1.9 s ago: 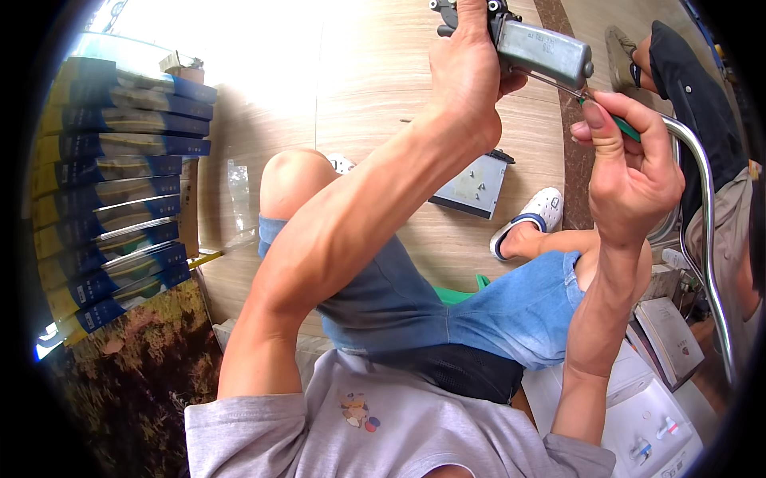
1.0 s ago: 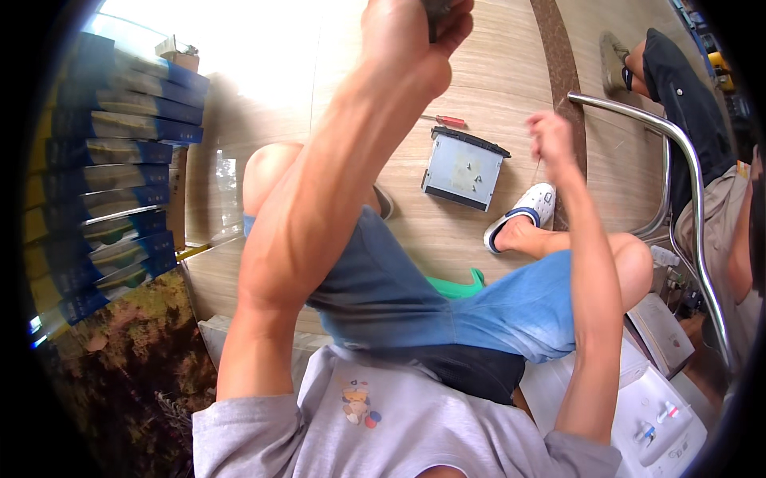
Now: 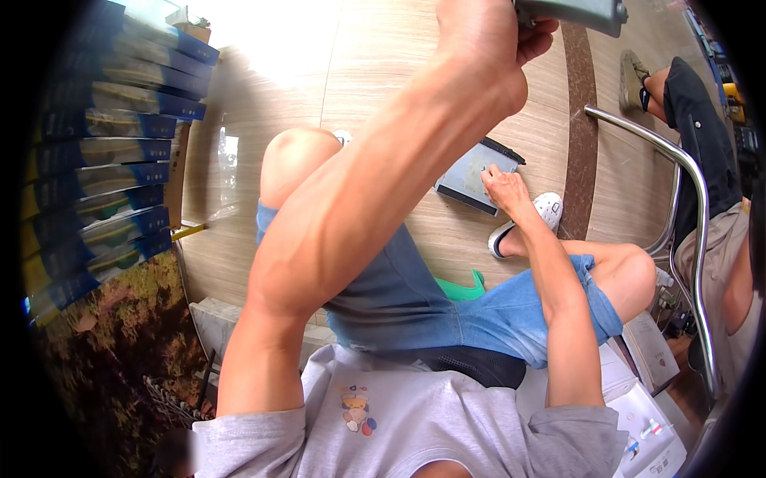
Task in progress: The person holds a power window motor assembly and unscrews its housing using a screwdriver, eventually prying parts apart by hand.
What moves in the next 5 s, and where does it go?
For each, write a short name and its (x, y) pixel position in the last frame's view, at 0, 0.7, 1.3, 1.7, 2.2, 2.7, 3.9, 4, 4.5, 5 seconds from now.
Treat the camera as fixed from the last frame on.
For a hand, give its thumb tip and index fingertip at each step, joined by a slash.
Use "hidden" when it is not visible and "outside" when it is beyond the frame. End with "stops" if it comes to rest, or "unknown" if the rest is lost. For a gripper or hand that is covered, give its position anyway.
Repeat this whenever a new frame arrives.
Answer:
power window motor assembly: (545, 12) outside outside outside (570, 4) (580, 10) (582, 19) (576, 19) (556, 20) (546, 10)
green-handled screwdriver: hidden hidden (645, 114) (614, 94) (618, 103) (616, 110) (592, 106) (595, 105) (586, 102) (589, 91)
left hand: outside outside outside outside outside/(574, 7) outside/(570, 13) outside/(560, 11) outside/(556, 8) outside/(536, 3) outside
right hand: (493, 184)/(490, 180) (494, 141)/(494, 138) (601, 58)/(612, 46) (572, 41)/(586, 35) (582, 43)/(594, 47) (585, 54)/(586, 52) (579, 57)/(556, 62) (584, 54)/(559, 57) (562, 58)/(543, 58) (568, 44)/(547, 51)

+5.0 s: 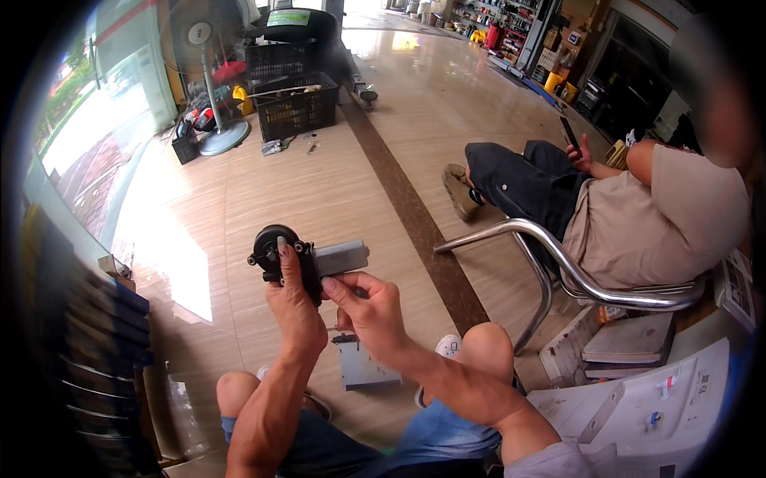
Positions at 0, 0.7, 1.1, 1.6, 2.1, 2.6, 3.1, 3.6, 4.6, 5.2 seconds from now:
power window motor assembly: (310, 261) (321, 260) (328, 261) (334, 260) (335, 260) (336, 261) (333, 261) (338, 262) (345, 263) (349, 265)
green-handled screwdriver: (360, 293) (368, 290) (379, 293) (384, 294) (386, 295) (386, 296) (381, 298) (378, 304) (420, 277) (396, 275)
left hand: (282, 245)/(302, 255) (294, 245)/(311, 255) (305, 241)/(320, 249) (306, 238)/(325, 252) (306, 239)/(326, 246) (306, 240)/(326, 246) (300, 240)/(325, 253) (306, 242)/(339, 252) (318, 240)/(349, 255) (324, 240)/(352, 257)
right hand: (328, 279)/(325, 286) (336, 273)/(336, 290) (348, 278)/(343, 292) (352, 279)/(353, 283) (355, 282)/(356, 282) (354, 286)/(359, 285) (348, 284)/(352, 283) (344, 288)/(352, 282) (474, 274)/(447, 234) (431, 270)/(422, 235)

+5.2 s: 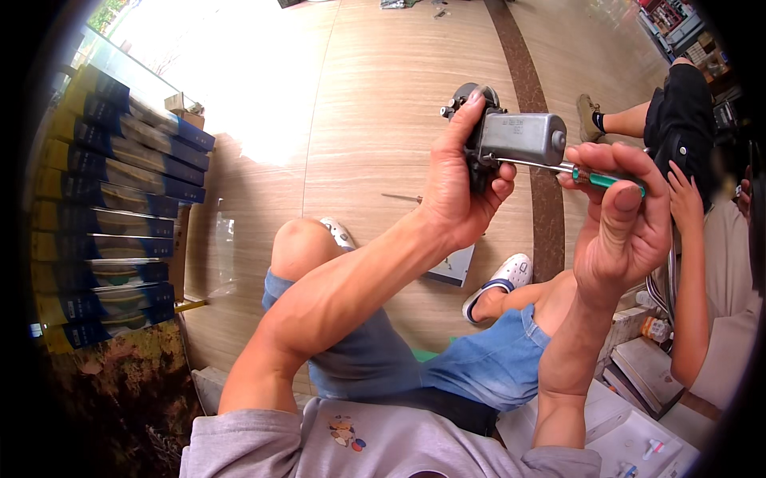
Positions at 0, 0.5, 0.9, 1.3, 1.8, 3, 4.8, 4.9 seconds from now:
left hand: (472, 91)/(497, 126) (473, 91)/(500, 127) (479, 92)/(500, 126) (479, 91)/(499, 126) (478, 94)/(498, 126) (486, 97)/(504, 129) stops
right hand: (628, 191)/(619, 140) (621, 188)/(618, 143) (619, 183)/(615, 144) (614, 179)/(612, 144) (613, 182)/(611, 147) (599, 171)/(625, 146) (584, 183)/(620, 160) (584, 184)/(619, 161)

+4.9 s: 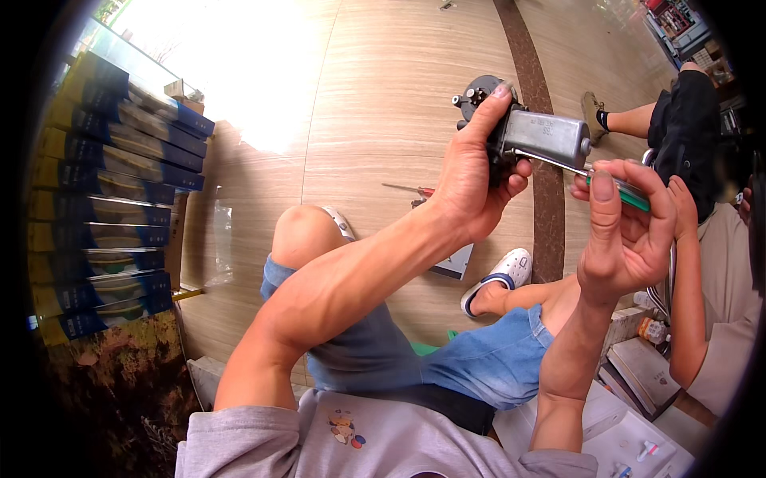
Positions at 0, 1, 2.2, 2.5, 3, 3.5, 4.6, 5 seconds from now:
power window motor assembly: (507, 127) (509, 129) (506, 130) (502, 128) (495, 122) (490, 123) (490, 120) (484, 116)
green-handled screwdriver: (588, 174) (584, 183) (582, 173) (577, 175) (573, 166) (568, 164) (568, 158) (562, 156)
small metal screw: (511, 151) (512, 154) (508, 152) (504, 150) (498, 145) (493, 144) (493, 143) (486, 139)
left hand: (501, 88)/(516, 119) (504, 91)/(515, 121) (499, 90)/(511, 122) (497, 88)/(507, 122) (489, 85)/(499, 114) (484, 86)/(493, 115) (482, 84)/(493, 115) (476, 79)/(487, 113)
right hand: (594, 179)/(630, 157) (594, 183)/(626, 171) (597, 179)/(622, 142) (605, 180)/(626, 134) (602, 179)/(613, 130) (600, 172)/(608, 125) (587, 164)/(601, 125) (576, 157)/(592, 120)

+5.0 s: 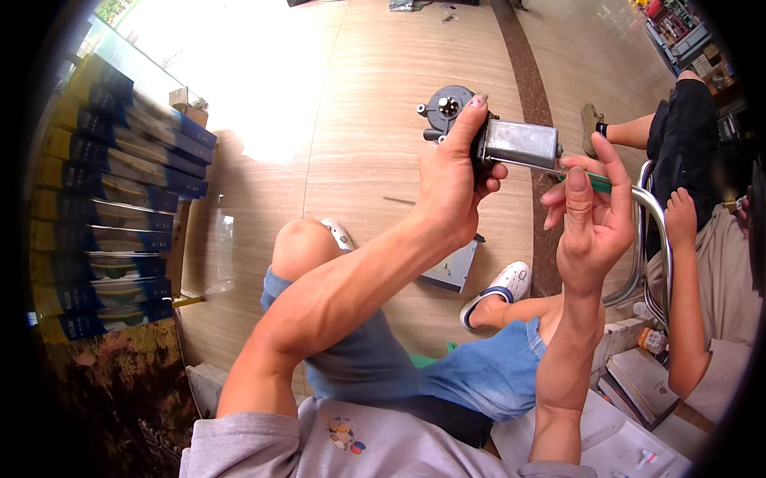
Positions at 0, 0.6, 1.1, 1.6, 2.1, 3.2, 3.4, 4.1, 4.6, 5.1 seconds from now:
power window motor assembly: (486, 135) (466, 128) (454, 153) (527, 121) (470, 136) (449, 157) (464, 153) (469, 156) (490, 168) (445, 102)
green-handled screwdriver: (563, 174) (635, 206) (633, 289) (638, 312) (527, 203) (542, 221) (569, 235) (556, 248) (514, 221) (659, 298)
left hand: (478, 98)/(489, 131) (464, 96)/(470, 111) (451, 127)/(460, 132) (536, 95)/(527, 117) (475, 99)/(473, 117) (472, 134)/(457, 147) (483, 130)/(470, 144) (482, 125)/(470, 140) (509, 142)/(498, 165) (443, 70)/(456, 87)
right hand: (576, 175)/(592, 139) (555, 163)/(574, 139) (554, 225)/(558, 216) (572, 247)/(587, 226) (518, 211)/(532, 198) (486, 218)/(480, 241) (490, 226)/(506, 225) (482, 224)/(478, 222) (504, 220)/(522, 225) (636, 284)/(629, 272)

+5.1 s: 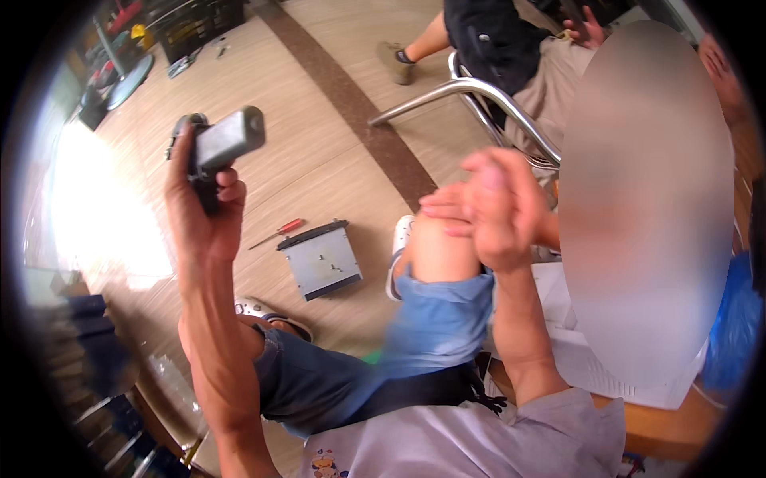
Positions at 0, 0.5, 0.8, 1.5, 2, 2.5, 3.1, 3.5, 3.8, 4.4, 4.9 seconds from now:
power window motor assembly: (206, 151) (193, 153) (185, 172) (130, 267) (136, 256) (130, 263) (122, 274) (149, 214) (181, 176) (138, 202) (152, 191)
green-handled screwdriver: (511, 170) (605, 157) hidden hidden hidden (293, 261) (309, 248) stops
red-handled screwdriver: (279, 231) (279, 231) (279, 231) (279, 231) (279, 231) (279, 231) (279, 231) (284, 230) (276, 212) (231, 40) (376, 62)
left hand: (188, 125)/(209, 130) (172, 128)/(193, 130) (164, 148)/(186, 144) (99, 191)/(119, 179) (98, 194)/(115, 193) (95, 184)/(117, 172) (79, 234)/(95, 227) (99, 201)/(123, 190) (137, 164)/(177, 162) (105, 195)/(129, 184) (106, 185)/(142, 175)
right hand: (488, 175)/(477, 167) (606, 173)/(607, 164) (525, 144)/(526, 132) (344, 218)/(339, 216) (421, 139)/(417, 141) (310, 256)/(307, 255) (300, 213)/(301, 209) (297, 226)/(296, 221) (296, 214)/(288, 207) (322, 31)/(318, 28) (420, 67)/(415, 39)

